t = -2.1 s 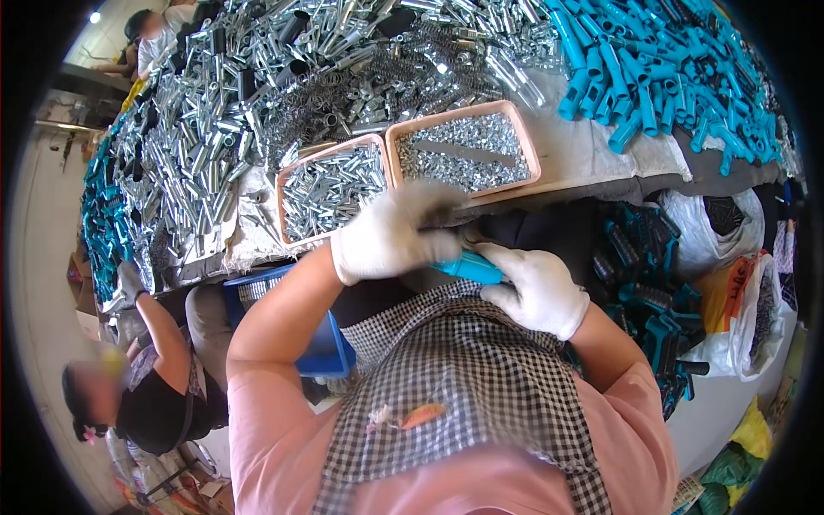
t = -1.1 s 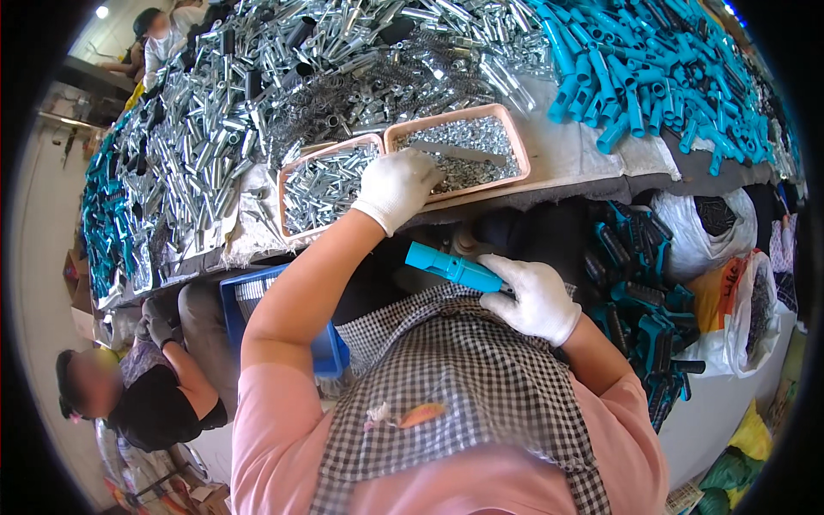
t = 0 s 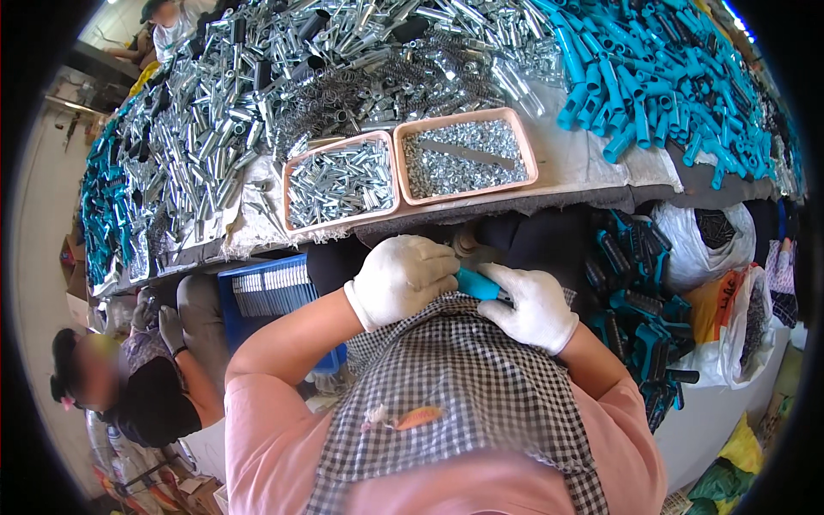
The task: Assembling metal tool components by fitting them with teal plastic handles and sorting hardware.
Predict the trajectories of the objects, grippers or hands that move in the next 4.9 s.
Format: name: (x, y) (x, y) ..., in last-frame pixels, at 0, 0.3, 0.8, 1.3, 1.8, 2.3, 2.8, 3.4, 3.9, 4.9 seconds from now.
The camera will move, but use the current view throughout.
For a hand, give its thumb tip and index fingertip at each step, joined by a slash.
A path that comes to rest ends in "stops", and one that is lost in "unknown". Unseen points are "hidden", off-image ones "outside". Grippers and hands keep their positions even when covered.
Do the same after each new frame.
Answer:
teal tube with metal shaft: (471, 282) (466, 298) (463, 301) (462, 302) (468, 308) (495, 236) (515, 231) (489, 252) (478, 286) (475, 290)
left hand: (451, 290)/(452, 271) (441, 304)/(445, 289) (441, 299)/(441, 293) (440, 304)/(439, 294) (429, 320)/(446, 294) (452, 204)/(446, 171) (452, 163)/(450, 161) (471, 262)/(482, 247) (456, 288)/(457, 276) (451, 288)/(455, 276)
right hand: (482, 310)/(483, 274) (475, 318)/(476, 286) (478, 323)/(473, 289) (474, 324)/(470, 289) (482, 328)/(472, 292) (510, 278)/(501, 226) (533, 249)/(508, 225) (511, 261)/(476, 242) (482, 294)/(465, 271) (482, 296)/(458, 271)

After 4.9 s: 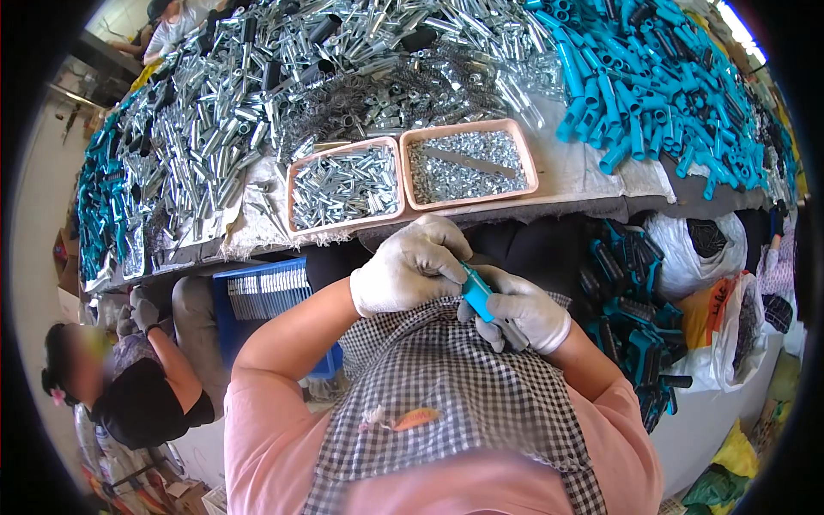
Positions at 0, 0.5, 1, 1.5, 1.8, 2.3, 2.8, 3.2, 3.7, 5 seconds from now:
teal tube with metal shaft: (478, 295) (477, 307) (465, 296) (500, 223) (516, 235) (508, 260) (491, 274) (477, 301) (422, 308) (439, 275)
black plastic sleeve: (418, 39) (418, 39) (418, 39) (418, 39) (422, 38) (429, 36) (427, 170) (471, 255) (420, 274) (447, 264)
left hand: (454, 293)/(459, 281) (453, 318)/(467, 279) (446, 311)/(438, 293) (430, 76)/(427, 62) (422, 38)/(422, 31) (439, 47)/(427, 19) (426, 175)/(430, 135) (474, 248)/(493, 217) (428, 235)/(446, 240) (464, 292)/(449, 273)
right hand: (485, 300)/(460, 277) (484, 329)/(472, 284) (477, 314)/(459, 271) (511, 255)/(490, 220) (527, 264)/(502, 231) (526, 283)/(495, 253) (528, 299)/(473, 265) (494, 311)/(451, 289) (462, 256)/(456, 229) (482, 261)/(478, 237)

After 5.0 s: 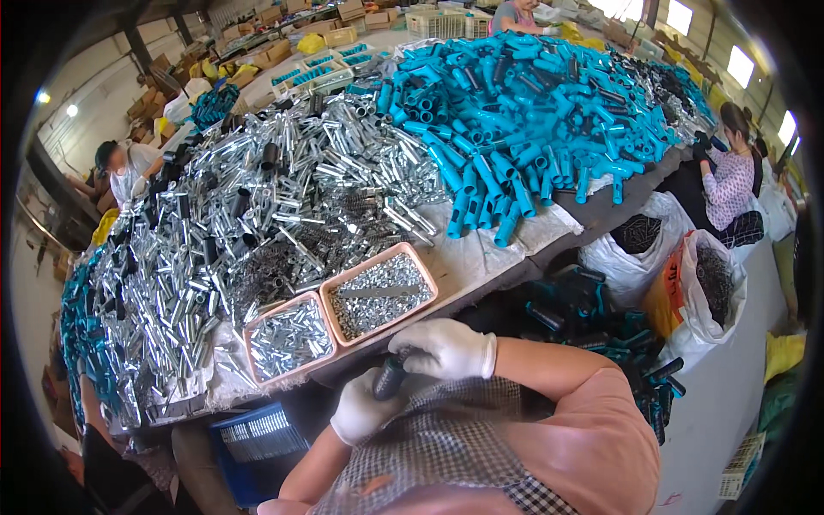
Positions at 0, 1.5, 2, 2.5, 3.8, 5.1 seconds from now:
teal tube with metal shaft: (385, 389) (356, 331) (358, 337) (361, 327) (351, 389) (384, 415)
black plastic sleeve: (389, 379) (355, 317) (358, 324) (361, 316) (363, 380) (399, 408)
teal pistol-grip handle: hidden hidden hidden (480, 195) (447, 358) (434, 398)
left hand: (409, 396)/(394, 384) (378, 334)/(371, 327) (382, 342)/(371, 336) (388, 331)/(377, 322) (368, 394)/(355, 381) (390, 422)/(390, 403)
right hand: (407, 369)/(397, 352) (563, 136)/(564, 121) (535, 149)/(535, 131) (483, 177)/(467, 192) (441, 374)/(418, 355) (439, 400)/(407, 394)

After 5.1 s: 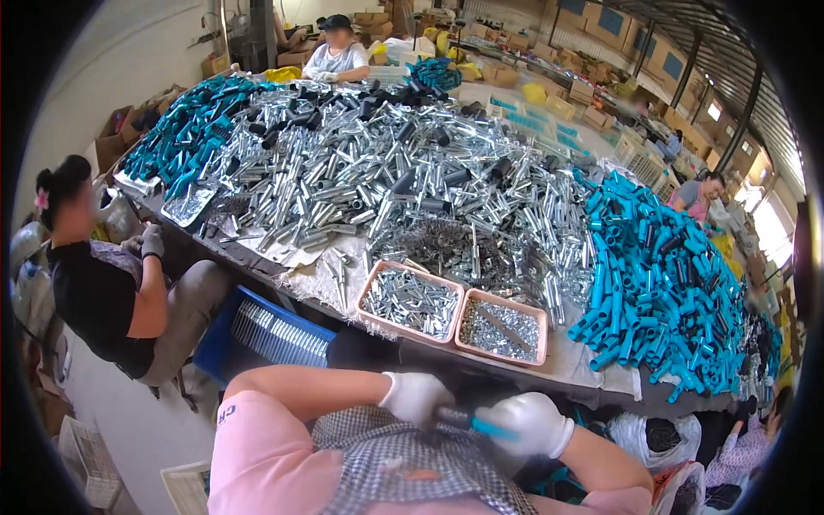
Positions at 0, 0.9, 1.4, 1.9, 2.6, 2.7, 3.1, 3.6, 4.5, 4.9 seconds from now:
teal tube with metal shaft: (431, 413) (424, 342) hidden hidden hidden hidden hidden hidden (483, 373) (592, 363)
black plastic sleeve: (452, 417) (440, 352) (428, 349) (440, 412) (441, 398) (431, 376) (437, 414) (429, 406) (479, 325) (603, 328)
teal pistol-grip handle: (496, 429) (492, 385) (489, 357) (492, 416) (498, 402) (480, 375) (482, 420) (484, 418) (478, 260) (613, 275)
left hand: (433, 422)/(443, 409) (429, 342)/(435, 338) (432, 363)/(435, 350) (439, 421)/(445, 402) (437, 405)/(438, 392) (431, 386)/(430, 373) (429, 422)/(436, 407) (433, 419)/(441, 402) (491, 350)/(487, 342) (527, 387)/(541, 351)
right hand: (495, 433)/(481, 412) (530, 376)/(507, 355) (509, 411)/(520, 376) (543, 368)/(534, 345) (538, 374)/(524, 359) (515, 416)/(510, 380) (494, 434)/(491, 400) (496, 444)/(511, 382) (453, 414)/(504, 367) (584, 373)/(599, 356)

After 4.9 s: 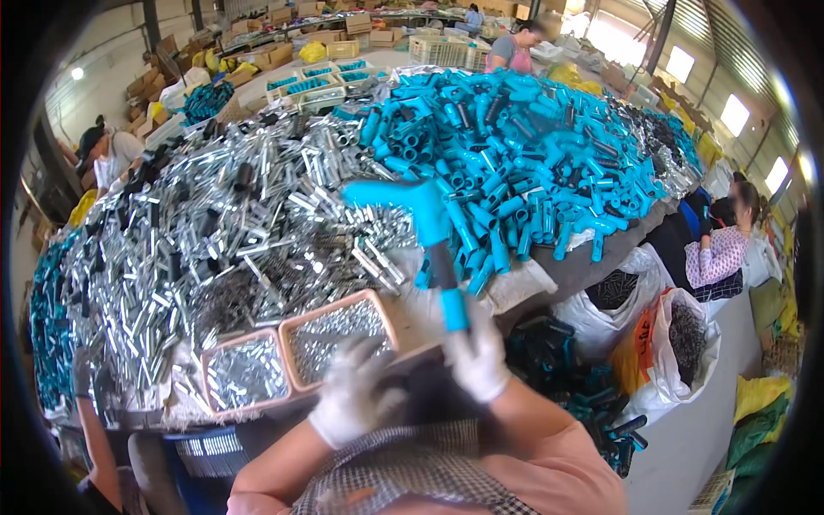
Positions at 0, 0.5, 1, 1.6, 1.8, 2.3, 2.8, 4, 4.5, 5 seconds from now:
teal tube with metal shaft: (455, 310) hidden hidden hidden (466, 147) (454, 121) (323, 412) (343, 440) (362, 466) (354, 464)
black plastic sleeve: (442, 265) (600, 159) (556, 146) (480, 131) (450, 127) (431, 86) hidden hidden hidden hidden
teal pistol-grip handle: (415, 202) hidden hidden (475, 147) (429, 107) (390, 43) hidden hidden hidden hidden
teal handle with black ribbed grip: hidden hidden hidden (457, 242) (404, 271) stops
left hand: (390, 391)/(377, 347) (292, 379)/(279, 356) (274, 416)/(263, 405) (295, 388)/(285, 365) (293, 383)/(287, 362) (296, 379)/(282, 355) (344, 425)/(322, 385) (356, 451)/(362, 438) (371, 472)/(374, 461) (367, 464)/(368, 445)
right hand: (452, 328)/(460, 296) (580, 169)/(589, 168) (542, 151)/(548, 147) (475, 185)/(483, 166) (471, 163)/(475, 137) (445, 147)/(455, 113) (335, 392)/(313, 376) (373, 438)/(351, 441) (376, 458)/(358, 456) (375, 463)/(356, 465)

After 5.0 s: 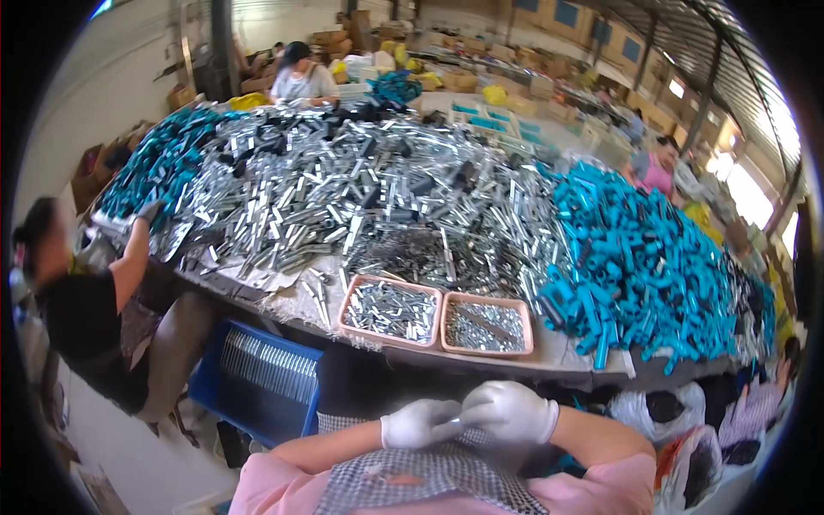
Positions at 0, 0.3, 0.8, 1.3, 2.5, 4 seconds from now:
right hand: (476, 427)/(462, 421) (463, 425)/(457, 408) (470, 420)/(485, 412) (466, 428)/(471, 398) (476, 423)/(479, 407) (474, 429)/(477, 414)

